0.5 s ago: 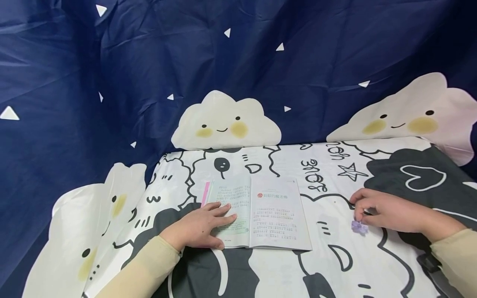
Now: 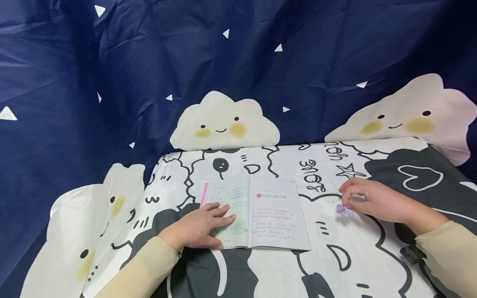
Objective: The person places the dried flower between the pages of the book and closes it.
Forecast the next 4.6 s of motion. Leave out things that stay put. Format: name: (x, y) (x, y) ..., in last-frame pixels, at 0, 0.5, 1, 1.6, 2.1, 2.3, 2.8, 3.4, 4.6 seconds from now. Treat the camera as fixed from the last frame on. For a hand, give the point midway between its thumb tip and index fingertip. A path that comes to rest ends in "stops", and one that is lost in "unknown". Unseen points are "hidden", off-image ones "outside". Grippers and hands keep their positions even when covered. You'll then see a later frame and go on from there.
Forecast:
purple dried flower: (343, 210) (313, 202) (294, 202) (276, 204) (269, 208) stops
right hand: (350, 205) (323, 198) (305, 198) (287, 200) (281, 203) (282, 205) (294, 201) (305, 202) (302, 202)

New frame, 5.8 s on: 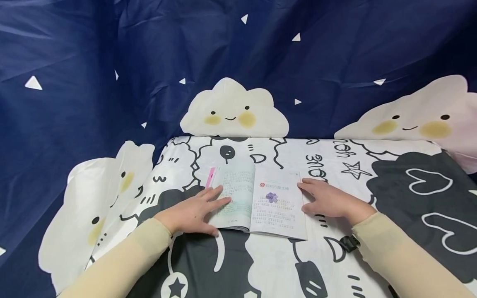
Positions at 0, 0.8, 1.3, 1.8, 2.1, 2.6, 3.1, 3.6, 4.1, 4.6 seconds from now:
pink children's book: (253, 200) (253, 198) (252, 198) (252, 198) (254, 198) (259, 196) (271, 199) (276, 199) (278, 202) (278, 202)
left hand: (230, 213) (222, 204) (218, 203) (214, 185) (221, 184) (241, 182) (271, 184) (296, 198) (297, 225) (272, 218)

